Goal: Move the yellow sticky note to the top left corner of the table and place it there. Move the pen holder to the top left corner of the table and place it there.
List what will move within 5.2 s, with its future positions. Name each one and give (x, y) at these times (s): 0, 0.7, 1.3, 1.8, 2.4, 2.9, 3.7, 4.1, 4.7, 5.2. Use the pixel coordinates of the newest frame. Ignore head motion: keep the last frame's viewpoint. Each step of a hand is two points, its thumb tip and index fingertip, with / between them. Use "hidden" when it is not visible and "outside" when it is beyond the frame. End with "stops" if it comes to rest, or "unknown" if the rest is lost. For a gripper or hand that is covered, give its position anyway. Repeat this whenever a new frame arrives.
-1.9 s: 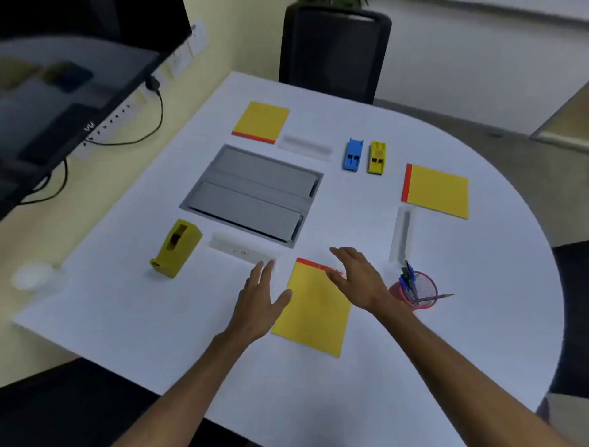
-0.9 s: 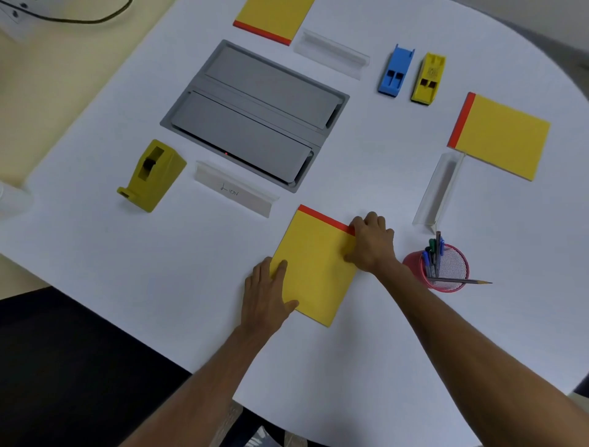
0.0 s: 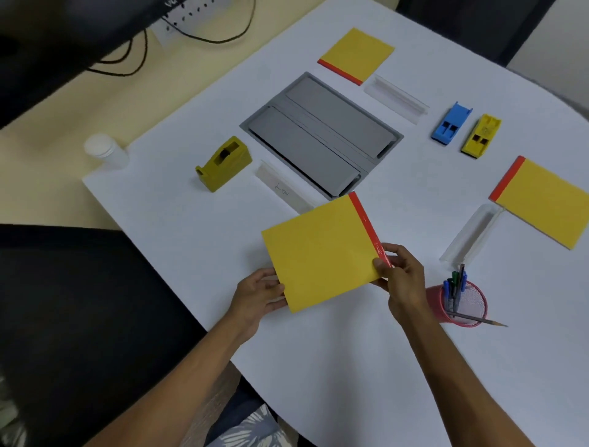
yellow notepad with red strip: (324, 251) (229, 167) (193, 128) stops
yellow tape dispenser: (225, 163) (225, 163) (225, 163) (225, 163) (225, 163) (225, 165) (221, 87) (224, 90) (228, 93) (228, 93)
left hand: (284, 286)/(281, 273) (188, 204)/(188, 189) (162, 153)/(162, 146) (167, 157)/(161, 150) (165, 147)/(161, 146) (186, 141)/(185, 136) (216, 135)/(203, 127) (217, 135)/(202, 126) (218, 134)/(204, 123) (304, 194)/(304, 172)
right hand: (375, 263)/(374, 248) (283, 169)/(273, 154) (229, 114)/(224, 110) (219, 118)/(218, 115) (217, 141)/(213, 126) (236, 160)/(221, 142) (219, 97)/(234, 91) (221, 97)/(236, 89) (244, 110)/(256, 103) (331, 203)/(331, 198)

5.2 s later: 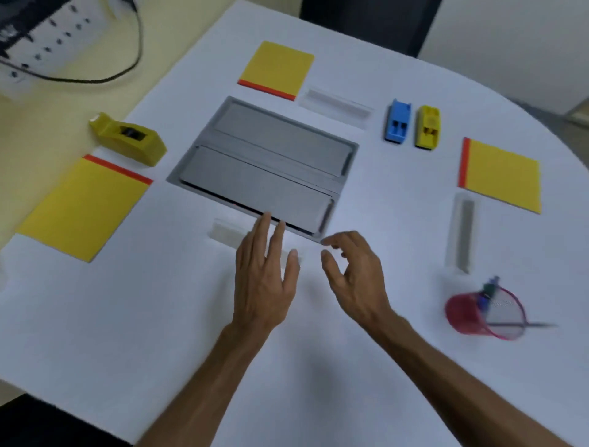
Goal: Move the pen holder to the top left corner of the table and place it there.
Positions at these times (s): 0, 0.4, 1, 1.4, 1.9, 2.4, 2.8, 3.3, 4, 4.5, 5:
red mesh pen holder: (486, 312) (486, 312) (482, 312) (486, 310) (427, 304) (298, 225) (232, 169) (201, 116) (164, 105) (160, 111) (160, 111)
left hand: (298, 257)/(286, 227) (412, 323)/(390, 289) (433, 363)/(410, 309) (433, 357)/(410, 309) (383, 312)/(348, 273) (204, 235)/(181, 218) (172, 199)/(146, 180) (171, 198)/(146, 186) (172, 197)/(146, 185) (173, 199)/(147, 187) (179, 199)/(158, 186)
right hand: (334, 257)/(331, 250) (453, 358)/(455, 350) (466, 332)/(505, 315) (475, 321)/(510, 310) (421, 333)/(451, 296) (267, 249)/(299, 202) (194, 183)/(219, 149) (169, 126)/(191, 105) (134, 115)/(156, 96) (155, 119)/(177, 100) (255, 189)/(252, 181)

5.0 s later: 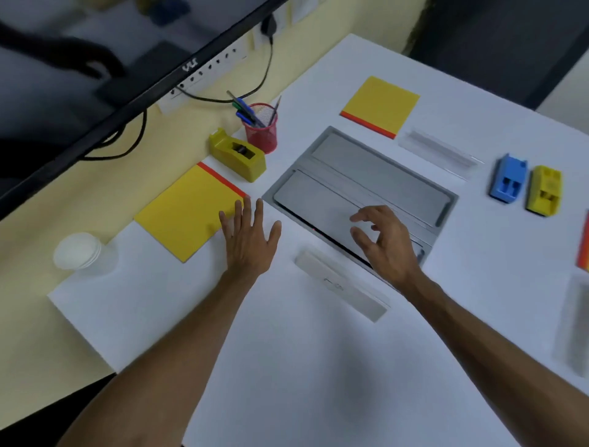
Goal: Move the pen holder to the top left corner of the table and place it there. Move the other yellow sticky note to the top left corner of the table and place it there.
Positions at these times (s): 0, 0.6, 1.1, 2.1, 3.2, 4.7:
left hand: (279, 223)/(259, 205) outside/(484, 366) unknown
right hand: (360, 232)/(357, 222) outside/(563, 426) unknown

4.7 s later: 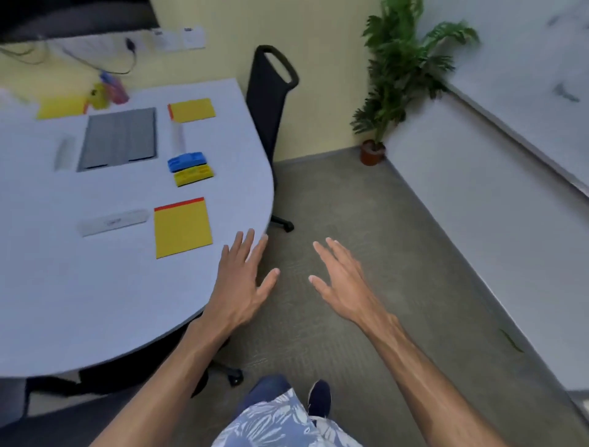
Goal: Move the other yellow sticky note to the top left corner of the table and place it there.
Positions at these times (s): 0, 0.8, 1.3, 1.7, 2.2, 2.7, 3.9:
yellow notepad with red strip: (182, 227) (182, 227) (184, 225) (185, 227) (185, 228) (188, 232) (166, 264)
left hand: (276, 268)/(264, 235) (168, 235)/(149, 227) (170, 237)/(154, 241) (165, 236)/(153, 244) (161, 242)/(163, 249) (158, 250)/(160, 244) (124, 310)/(119, 309)
right hand: (312, 275)/(318, 240) (208, 229)/(212, 216) (200, 225)/(207, 226) (199, 223)/(204, 227) (203, 228)/(204, 225) (208, 229)/(208, 226) (193, 231)/(185, 226)

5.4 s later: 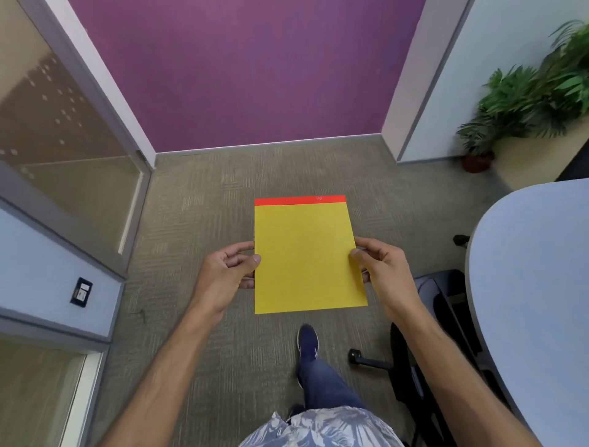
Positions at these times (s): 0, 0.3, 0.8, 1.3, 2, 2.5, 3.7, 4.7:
yellow notepad with red strip: (306, 253) (318, 180) (370, 101) (427, 57) (568, 49) outside outside outside
left hand: (259, 258)/(259, 245) (281, 185)/(282, 175) (337, 113)/(341, 107) (402, 72)/(410, 67) (533, 76)/(544, 74) outside outside outside
right hand: (358, 253)/(344, 240) (360, 190)/(351, 178) (401, 127)/(396, 114) (451, 98)/(453, 84) (569, 115)/(579, 104) outside outside outside

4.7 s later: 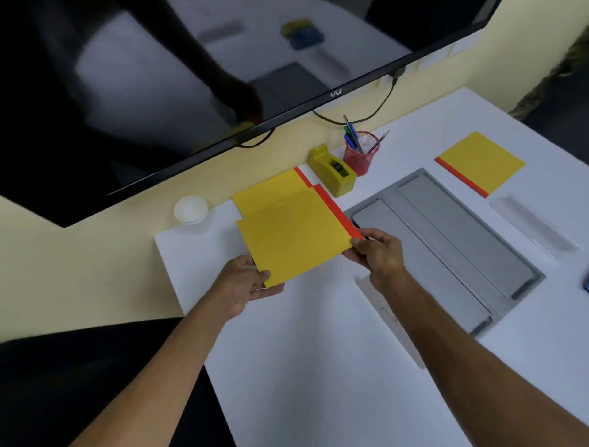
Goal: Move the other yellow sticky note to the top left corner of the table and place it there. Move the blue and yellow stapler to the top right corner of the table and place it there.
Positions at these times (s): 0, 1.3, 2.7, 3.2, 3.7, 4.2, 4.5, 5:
yellow notepad with red strip: (297, 233) (278, 201) (381, 314) hidden hidden hidden hidden hidden
left hand: (270, 278)/(268, 265) (273, 246)/(256, 238) outside unknown
right hand: (353, 244)/(351, 237) (324, 212)/(324, 209) outside unknown

